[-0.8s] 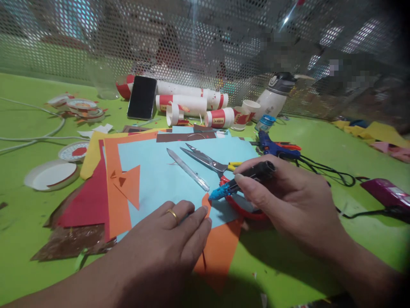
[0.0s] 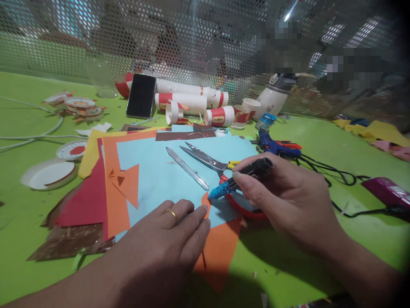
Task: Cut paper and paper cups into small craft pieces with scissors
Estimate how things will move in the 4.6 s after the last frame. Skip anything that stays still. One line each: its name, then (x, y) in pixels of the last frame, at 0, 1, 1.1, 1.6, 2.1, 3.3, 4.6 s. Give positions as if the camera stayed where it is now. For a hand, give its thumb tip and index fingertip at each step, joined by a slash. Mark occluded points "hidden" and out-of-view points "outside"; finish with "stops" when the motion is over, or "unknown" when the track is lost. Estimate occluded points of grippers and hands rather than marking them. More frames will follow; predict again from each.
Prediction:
blue and black marker: (240, 180) (260, 181) (252, 182) (237, 187) (236, 187) (233, 184) (304, 167)
left hand: (192, 244)/(207, 222) (188, 251)/(211, 222) (187, 247)/(211, 221) (191, 246)/(210, 223) (189, 246)/(210, 222) (189, 246)/(210, 223) (186, 251)/(208, 222)
right hand: (234, 177)/(237, 181) (252, 167)/(265, 186) (242, 170)/(254, 187) (233, 177)/(241, 188) (230, 178)/(237, 187) (229, 175)/(236, 184) (293, 147)/(297, 176)

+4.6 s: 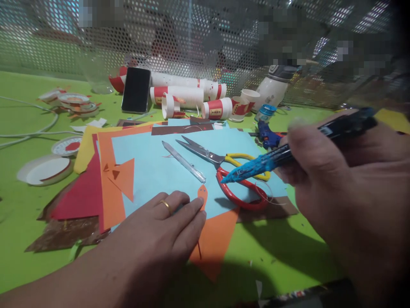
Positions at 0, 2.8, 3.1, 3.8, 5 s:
blue and black marker: (296, 150) (285, 97) (283, 100) stops
narrow orange paper cutout: (202, 198) hidden (201, 208) (200, 204) (201, 204)
right hand: (287, 132)/(291, 162) (293, 87)/(293, 86) (241, 152)/(238, 156) (211, 181)/(195, 175) (205, 191)/(191, 176)

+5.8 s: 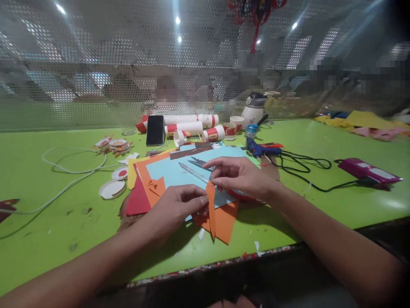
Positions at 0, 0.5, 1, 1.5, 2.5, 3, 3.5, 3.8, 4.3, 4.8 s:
narrow orange paper cutout: (211, 205) (207, 207) (198, 194) (190, 187) (83, 124) (77, 137) (79, 134) (111, 137) (153, 141) (168, 148)
small printed paper cup piece: hidden hidden hidden hidden hidden hidden hidden (146, 131) (174, 147) (184, 152)
left hand: (213, 199)/(211, 207) (212, 199)/(207, 207) (203, 186)/(198, 193) (197, 179)/(190, 183) (86, 121)/(83, 119) (89, 135)/(81, 135) (93, 130)/(87, 131) (126, 139)/(126, 141) (171, 144)/(170, 151) (186, 151)/(183, 154)
right hand: (213, 183)/(203, 170) (211, 180)/(204, 175) (207, 195)/(210, 205) (209, 183)/(213, 193) (200, 173)/(204, 183) (127, 154)/(128, 150) unknown

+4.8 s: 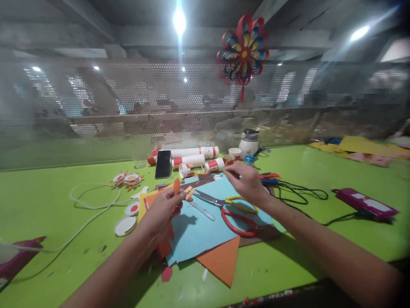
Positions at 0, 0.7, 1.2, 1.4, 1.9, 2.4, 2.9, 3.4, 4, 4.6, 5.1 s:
narrow orange paper cutout: (176, 190) (178, 198) (177, 198) (178, 198) (179, 199) (184, 200) (189, 202) stops
small printed paper cup piece: (189, 192) (188, 201) (189, 202) (190, 202) (190, 203) (193, 205) (198, 209) stops
blue hot glue gun: (268, 181) (268, 181) (254, 178) (256, 178) (269, 167) (233, 194) (229, 199) (228, 200) (229, 198) (228, 200) (228, 197)
left hand: (190, 192)/(188, 194) (190, 199)/(188, 206) (190, 200)/(188, 212) (190, 200)/(188, 211) (191, 202)/(189, 209) (194, 204)/(192, 212) (198, 207)/(197, 214) stops
right hand: (225, 173)/(224, 175) (254, 172)/(255, 169) (258, 182)/(258, 177) (259, 182)/(259, 177) (263, 172)/(262, 170) (240, 204)/(241, 209) (236, 209)/(236, 217) (235, 211)/(238, 219) (236, 209)/(241, 219) stops

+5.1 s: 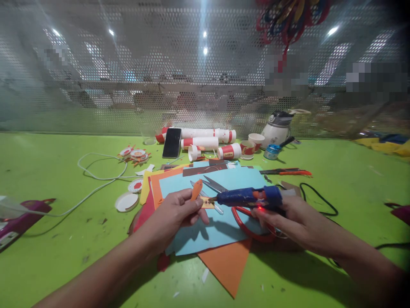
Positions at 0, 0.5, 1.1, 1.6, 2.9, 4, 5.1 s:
narrow orange paper cutout: (196, 192) (193, 189) (192, 190) (192, 190) (236, 227) (218, 226) (219, 224)
small printed paper cup piece: (207, 202) (206, 200) (203, 198) (204, 196) (213, 214) (219, 227) (221, 227)
blue hot glue gun: (252, 198) (252, 205) (295, 164) (290, 185) stops
left hand: (207, 199)/(203, 209) (204, 197)/(203, 208) (202, 193)/(201, 212) (204, 196)/(201, 207) (213, 212)/(208, 222) (219, 222)/(214, 230) (219, 221)/(213, 232)
right hand: (257, 211)/(261, 225) (260, 220)/(260, 228) (290, 167)/(291, 164) (272, 170)/(270, 171) (237, 213)/(240, 211) (223, 216)/(225, 219) (223, 218)/(225, 219)

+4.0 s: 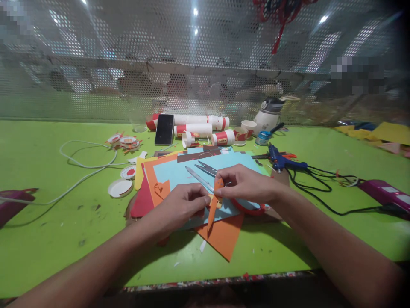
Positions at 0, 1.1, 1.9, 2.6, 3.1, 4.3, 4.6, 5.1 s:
narrow orange paper cutout: (214, 203) (215, 201) (215, 201) (202, 177) (205, 181) stops
small printed paper cup piece: (215, 203) (217, 203) (217, 203) (204, 179) (203, 181) (205, 181) stops
left hand: (215, 199)/(210, 206) (215, 198)/(209, 208) (215, 197)/(209, 207) (201, 176)/(199, 189) stops
right hand: (218, 194)/(221, 196) (218, 195)/(220, 196) (216, 192)/(219, 192) (204, 186)/(210, 199) (202, 180)/(208, 197) (200, 188)/(208, 202) (199, 189)/(207, 202) (210, 173)/(209, 188)

